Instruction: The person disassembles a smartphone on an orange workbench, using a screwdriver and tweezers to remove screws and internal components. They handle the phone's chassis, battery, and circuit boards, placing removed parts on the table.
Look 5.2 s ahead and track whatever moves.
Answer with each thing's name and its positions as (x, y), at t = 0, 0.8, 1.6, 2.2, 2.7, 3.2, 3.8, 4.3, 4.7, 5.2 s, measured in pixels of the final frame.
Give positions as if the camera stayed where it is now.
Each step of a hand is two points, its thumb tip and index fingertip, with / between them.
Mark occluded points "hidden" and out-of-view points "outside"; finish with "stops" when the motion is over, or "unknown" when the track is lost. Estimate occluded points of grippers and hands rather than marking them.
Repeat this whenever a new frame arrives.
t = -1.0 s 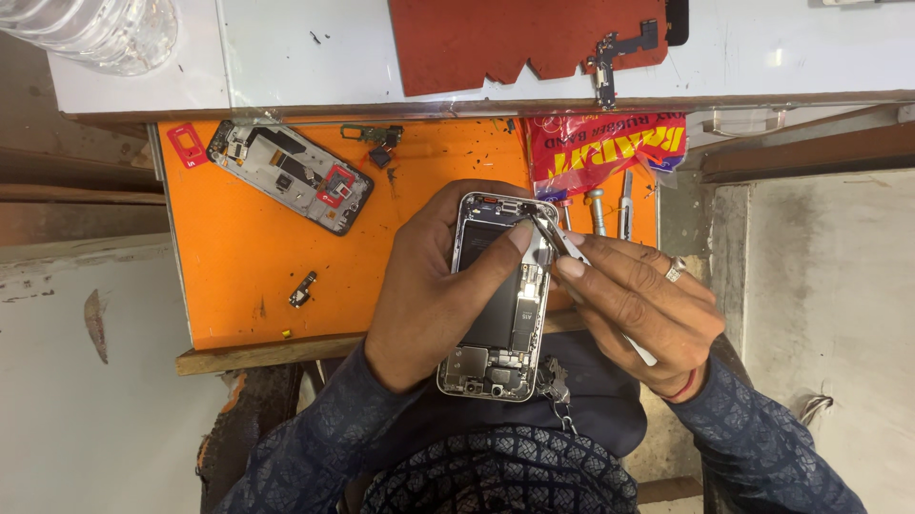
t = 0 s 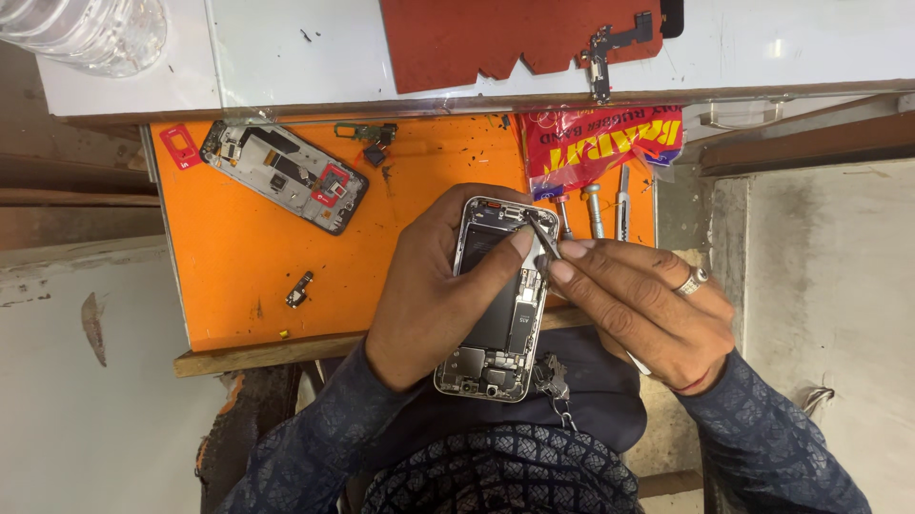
opened white phone chassis: (496, 300) (497, 298) (485, 269) (484, 250) (483, 248) (485, 249) (483, 260) (507, 297) stops
silver metal tweezers: (583, 291) (600, 290) hidden hidden hidden hidden (737, 193) (633, 304) (619, 302) (613, 305)
left hand: (524, 238)/(523, 216) (525, 238)/(522, 219) (509, 213)/(510, 198) (506, 204)/(508, 181) (506, 205)/(508, 184) (507, 206)/(507, 183) (504, 207)/(504, 182) (534, 233)/(532, 210) stops
right hand: (575, 283)/(559, 261) (588, 268)/(573, 254) outside outside outside outside (787, 160)/(688, 195) (591, 285)/(604, 246) (582, 278)/(592, 244) (570, 276)/(582, 244)

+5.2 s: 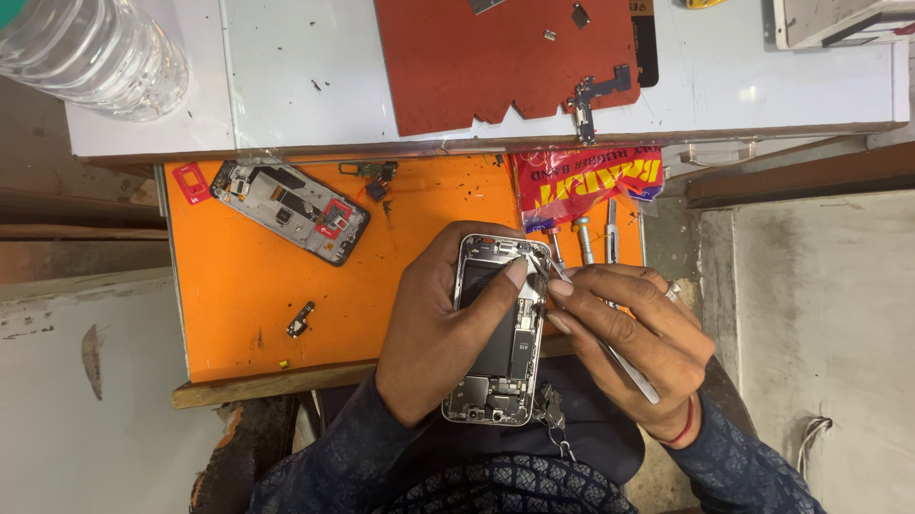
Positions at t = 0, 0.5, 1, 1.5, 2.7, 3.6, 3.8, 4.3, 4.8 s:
opened white phone chassis: (497, 331) (500, 334) (502, 336) (505, 343) (505, 338) (507, 339) (508, 340) (505, 339) (511, 345)
silver metal tweezers: (596, 337) (593, 337) (589, 329) (594, 325) (602, 330) (621, 261) (617, 260) (649, 272) (623, 314)
left hand: (518, 273)/(515, 252) (521, 274)/(517, 253) (520, 275)/(521, 258) (528, 279)/(530, 268) (526, 281)/(525, 261) (535, 285)/(529, 269) (538, 286)/(530, 272) (533, 286)/(527, 269) (541, 295)/(534, 270)
right hand: (555, 309)/(565, 280) (549, 310)/(558, 285) (543, 319)/(553, 291) (551, 308)/(560, 285) (561, 301)/(570, 282) (605, 259)/(588, 252) (607, 257)/(591, 253) (617, 263)/(596, 247) (567, 289)/(571, 267)

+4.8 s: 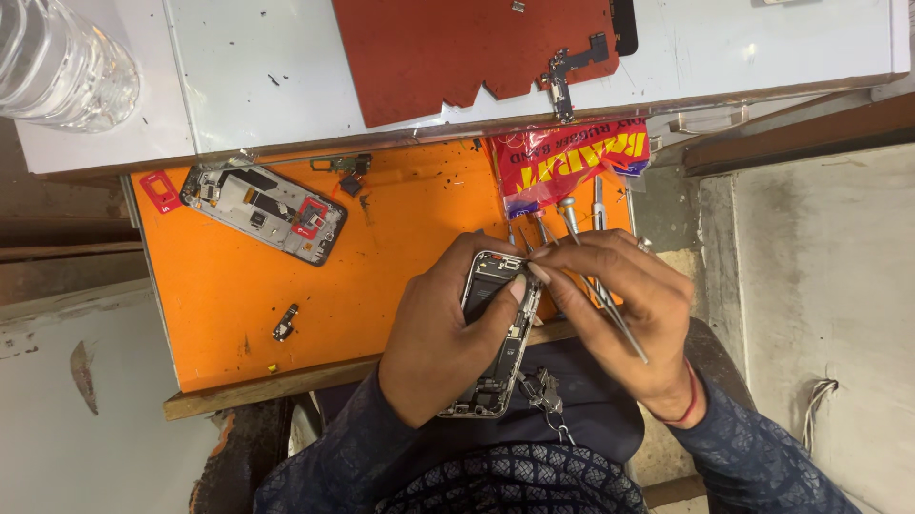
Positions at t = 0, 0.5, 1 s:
silver metal tweezers: (603, 298) (612, 256) (604, 258)

